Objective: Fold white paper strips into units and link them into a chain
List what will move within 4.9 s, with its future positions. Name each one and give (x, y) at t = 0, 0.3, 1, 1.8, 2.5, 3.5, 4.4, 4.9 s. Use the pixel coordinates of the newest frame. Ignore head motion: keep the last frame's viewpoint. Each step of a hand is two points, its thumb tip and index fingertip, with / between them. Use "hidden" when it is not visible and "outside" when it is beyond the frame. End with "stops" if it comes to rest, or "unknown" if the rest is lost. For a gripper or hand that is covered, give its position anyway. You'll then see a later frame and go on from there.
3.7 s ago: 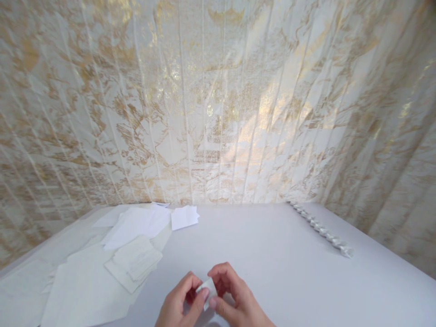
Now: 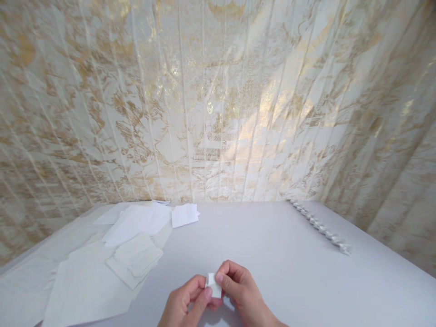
small folded white paper: (214, 285) (211, 279) (212, 296) (212, 301) (210, 298) (212, 297) stops
right hand: (216, 274)/(221, 285) (212, 286)/(218, 289) (225, 300)/(210, 296) (221, 295)/(219, 303) (223, 288)/(216, 287) (223, 301)/(216, 289) (227, 290)/(215, 297) (221, 291)/(217, 296)

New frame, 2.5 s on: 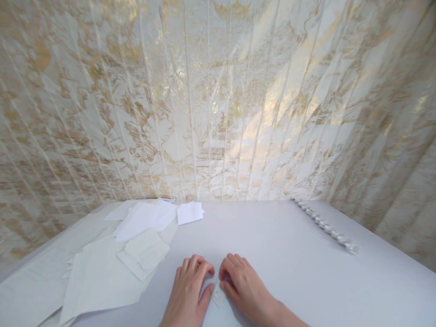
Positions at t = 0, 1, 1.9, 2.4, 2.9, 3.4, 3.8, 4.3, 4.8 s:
left hand: (207, 285)/(214, 281) (212, 291)/(216, 293) (210, 291)/(211, 296) (210, 284)/(209, 294) (208, 282)/(210, 290) (205, 283)/(211, 286) (205, 284)/(212, 286) (211, 288)/(216, 285) (208, 285)/(215, 276)
right hand: (229, 283)/(221, 282) (229, 295)/(222, 284) (232, 285)/(221, 292) (226, 286)/(222, 290) (228, 287)/(222, 287) (228, 292)/(216, 291) (225, 293)/(215, 290) (226, 285)/(217, 287) (228, 289)/(215, 279)

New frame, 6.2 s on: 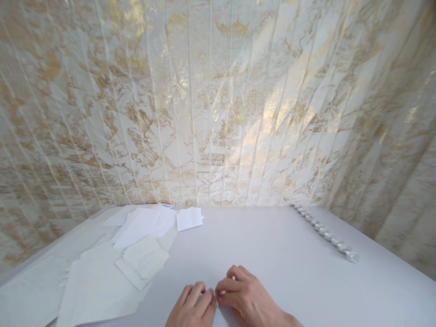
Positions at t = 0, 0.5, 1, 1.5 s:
left hand: (207, 306)/(215, 303) (206, 301)/(209, 307) (206, 290)/(207, 297) (206, 291)/(216, 288)
right hand: (219, 300)/(214, 310) (225, 301)/(215, 305) (223, 291)/(217, 294) (229, 294)/(219, 284)

